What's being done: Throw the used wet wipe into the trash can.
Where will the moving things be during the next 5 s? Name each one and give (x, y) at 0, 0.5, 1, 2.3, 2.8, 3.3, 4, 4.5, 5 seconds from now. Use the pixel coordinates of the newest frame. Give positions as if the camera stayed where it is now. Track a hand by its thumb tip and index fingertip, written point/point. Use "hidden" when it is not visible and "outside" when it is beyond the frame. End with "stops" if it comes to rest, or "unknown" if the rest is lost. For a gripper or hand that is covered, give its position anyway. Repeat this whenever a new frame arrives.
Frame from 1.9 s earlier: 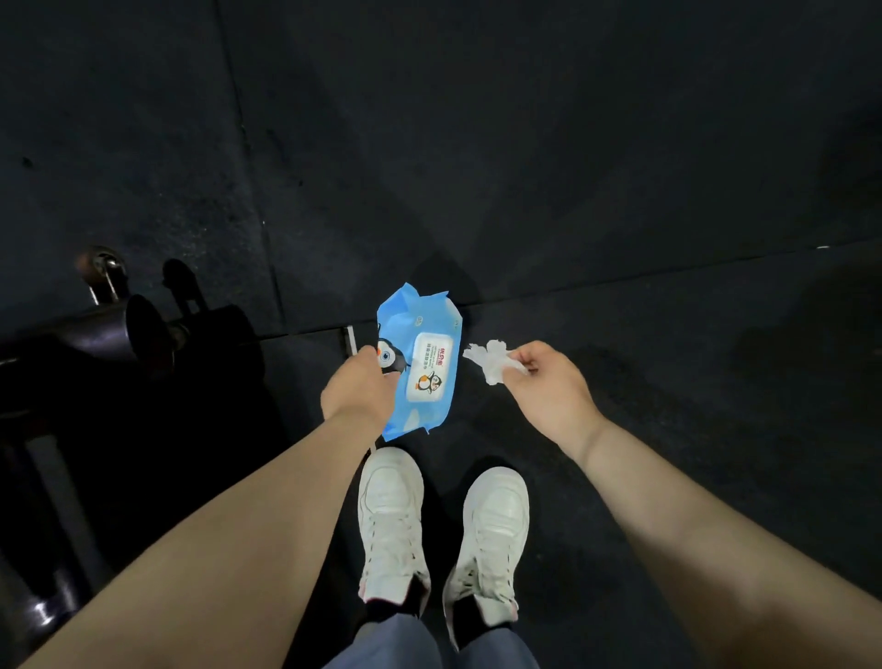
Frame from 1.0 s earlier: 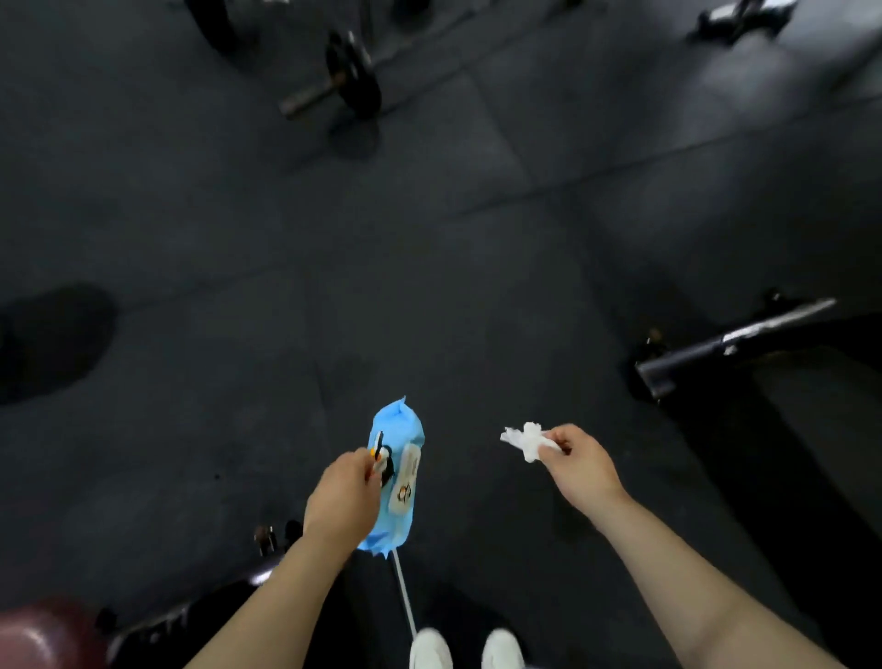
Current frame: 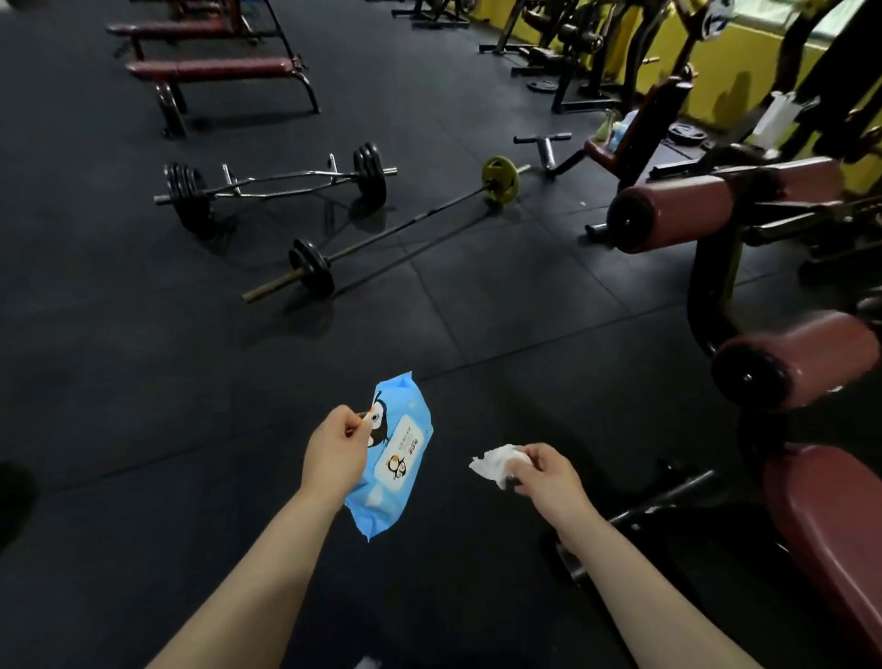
blue penguin wet wipe package: (390, 454) (376, 280) (431, 192) (663, 151) (762, 165) (854, 175) outside outside outside
crumpled white wet wipe: (499, 465) (461, 303) (504, 225) (701, 191) (783, 208) (872, 227) outside hidden hidden
left hand: (363, 418)/(358, 437) (355, 257)/(350, 268) (420, 174)/(415, 182) (667, 139)/(659, 142) (769, 153)/(760, 156) (862, 167)/(855, 166) outside outside outside
right hand: (506, 473)/(508, 463) (470, 306)/(470, 302) (511, 228)/(509, 221) (705, 193)/(703, 194) (792, 211)/(792, 209) (879, 229)/(879, 229) outside outside outside

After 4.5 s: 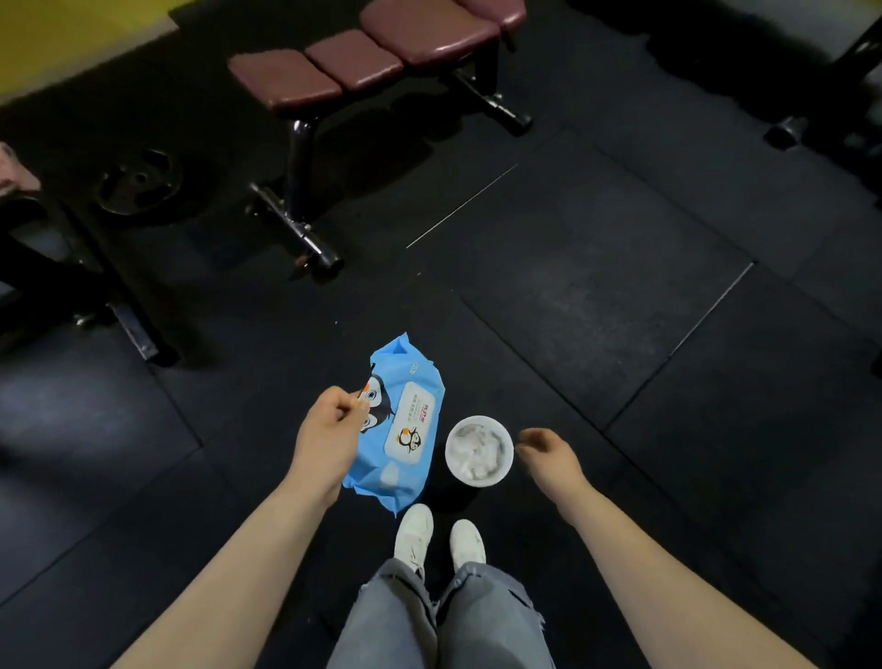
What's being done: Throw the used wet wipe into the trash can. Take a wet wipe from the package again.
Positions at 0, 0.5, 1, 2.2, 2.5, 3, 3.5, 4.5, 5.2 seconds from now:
blue penguin wet wipe package: (395, 423) (536, 406) (791, 557) outside outside outside outside outside outside
left hand: (364, 400)/(359, 418) (510, 364)/(495, 386) (800, 511)/(774, 523) outside outside outside outside outside outside
right hand: (523, 450)/(517, 437) (569, 415)/(581, 408) (816, 551)/(834, 560) outside outside outside outside outside outside

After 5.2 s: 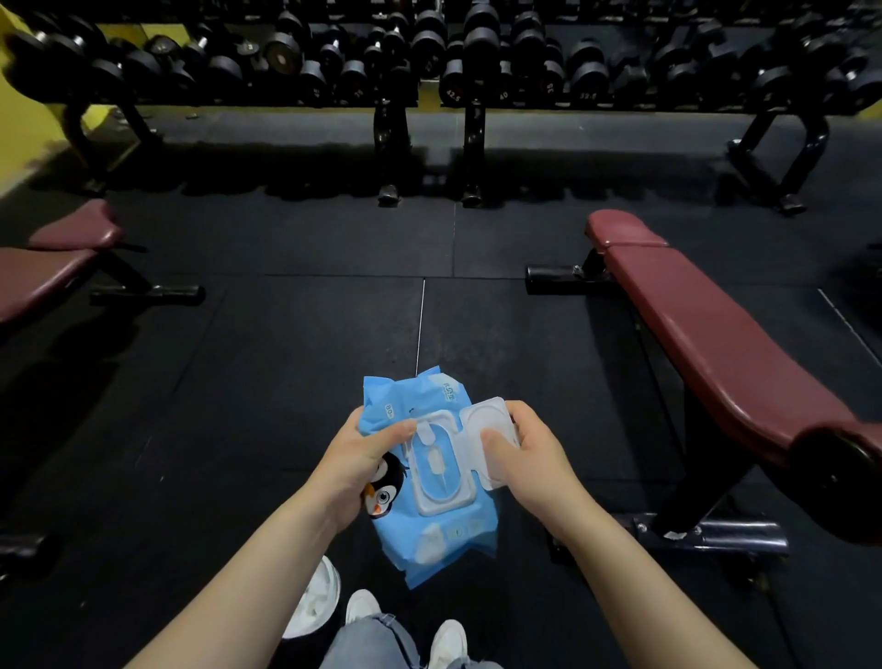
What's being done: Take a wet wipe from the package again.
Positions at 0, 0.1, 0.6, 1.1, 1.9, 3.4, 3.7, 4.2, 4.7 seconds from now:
blue penguin wet wipe package: (431, 473) (430, 473) (425, 464) (410, 450) (404, 443) (402, 451) (402, 453) (402, 458) (404, 467)
left hand: (419, 424)/(415, 410) (417, 422)/(414, 411) (386, 398)/(401, 399) (374, 393)/(392, 394) (385, 389)/(390, 386) (377, 393)/(384, 389) (381, 397)/(388, 393) (377, 401)/(385, 398) (375, 404)/(385, 401)
right hand: (489, 431)/(477, 417) (488, 432)/(476, 418) (484, 424)/(472, 407) (460, 434)/(458, 431) (443, 418)/(443, 423) (438, 442)/(436, 448) (435, 437)/(442, 446) (439, 452)/(441, 464) (441, 454)/(439, 465)

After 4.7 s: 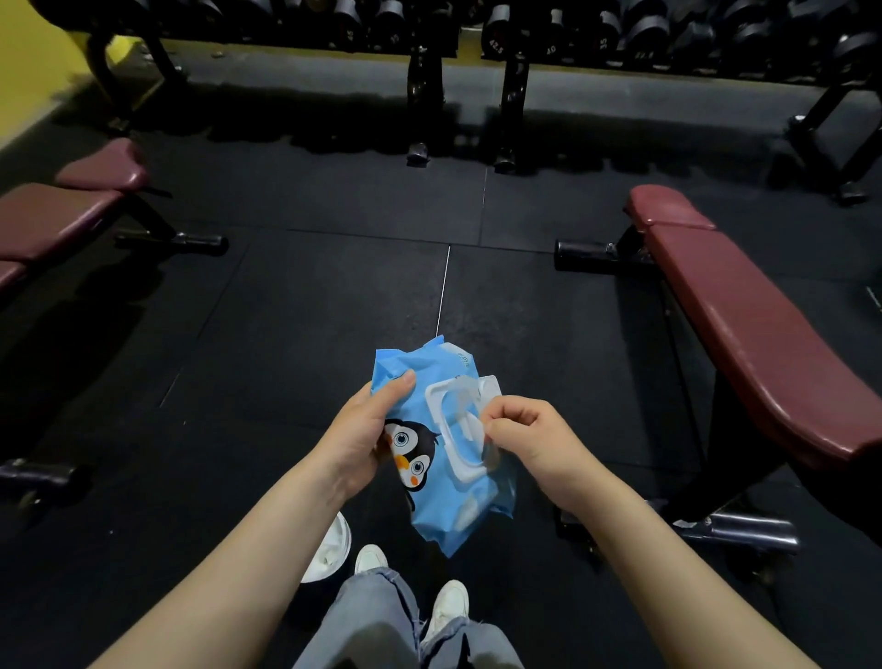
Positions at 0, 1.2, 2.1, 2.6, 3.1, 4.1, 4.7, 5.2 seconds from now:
blue penguin wet wipe package: (441, 441) (413, 445) (438, 448) (443, 444) (449, 442) (445, 463) stops
fresh white wet wipe: (473, 426) (535, 422) (508, 467) (512, 490) (516, 513) (494, 444) (504, 437) (562, 421)
left hand: (416, 374)/(423, 372) (367, 391)/(386, 391) (435, 431)/(419, 425) (446, 444)/(430, 405) (441, 430)/(433, 401) (479, 432)/(481, 424) (487, 405)/(491, 413) (553, 401)/(557, 394)
right hand: (483, 432)/(482, 444) (555, 393)/(548, 402) (471, 390)/(456, 402) (432, 420)/(449, 432) (459, 416)/(459, 426) (514, 441)/(505, 409) (515, 420)/(515, 439) (573, 426)/(568, 421)

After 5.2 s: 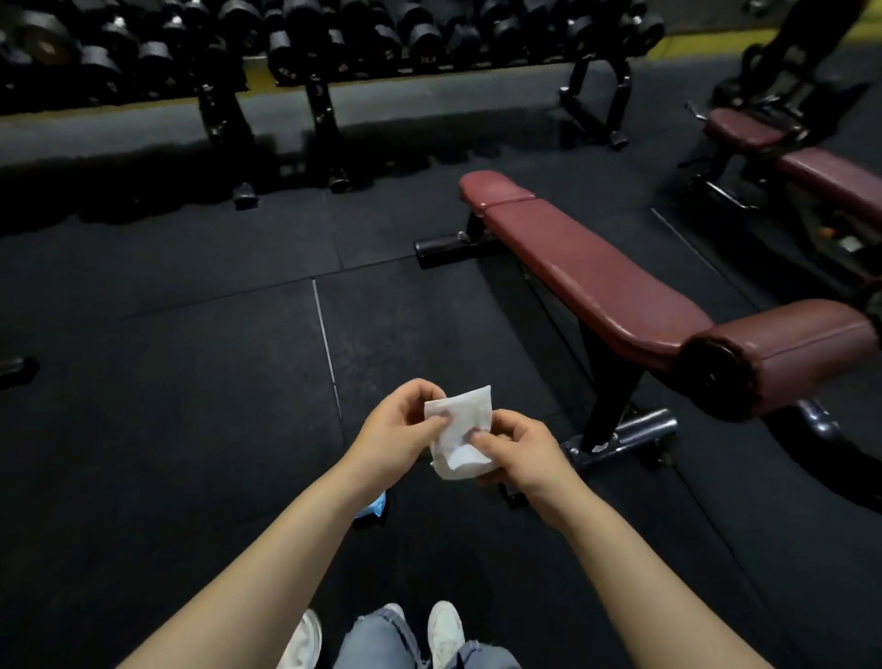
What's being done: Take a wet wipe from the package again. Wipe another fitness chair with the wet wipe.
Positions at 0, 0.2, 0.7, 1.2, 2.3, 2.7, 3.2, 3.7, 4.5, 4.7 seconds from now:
fresh white wet wipe: (460, 433) (513, 431) (711, 533) outside outside outside outside outside outside outside
left hand: (445, 419)/(446, 412) (489, 423)/(499, 419) (651, 476)/(685, 490) outside outside outside outside outside outside outside
right hand: (471, 432)/(466, 429) (524, 429)/(500, 421) (715, 538)/(717, 522) outside outside outside outside outside outside outside

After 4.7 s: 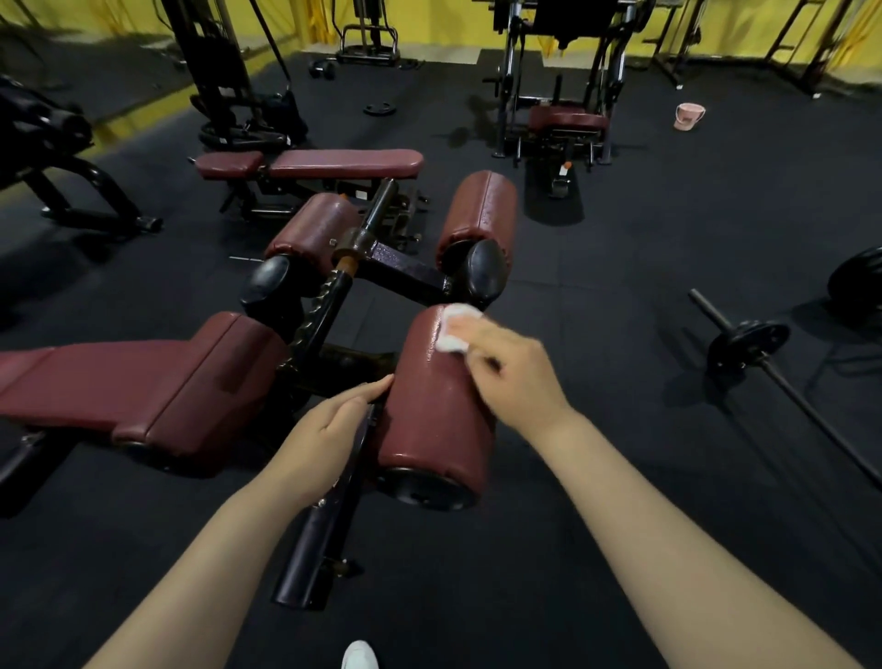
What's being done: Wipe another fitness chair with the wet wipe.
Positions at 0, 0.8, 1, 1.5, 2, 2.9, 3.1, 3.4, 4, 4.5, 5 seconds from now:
fresh white wet wipe: (458, 328) (468, 312) (426, 417) (408, 446) (433, 410) (450, 429) (453, 464) (510, 415) (563, 364) (624, 296) (556, 215)
left hand: (362, 397)/(397, 377) (374, 393)/(402, 362) (372, 411)/(400, 390) (364, 388)/(399, 370) (365, 401)/(403, 373) (367, 406)/(398, 375) (368, 402)/(400, 374) (389, 377)/(421, 355) (480, 305)/(498, 284) (534, 245)/(545, 226) (481, 207)/(483, 187)
right hand: (478, 354)/(446, 332) (494, 328)/(460, 314) (464, 431)/(424, 411) (451, 449)/(406, 436) (481, 422)/(437, 408) (485, 449)/(452, 426) (491, 475)/(453, 463) (529, 409)/(502, 413) (569, 350)/(562, 348) (626, 278)/(616, 277) (557, 210)/(555, 204)

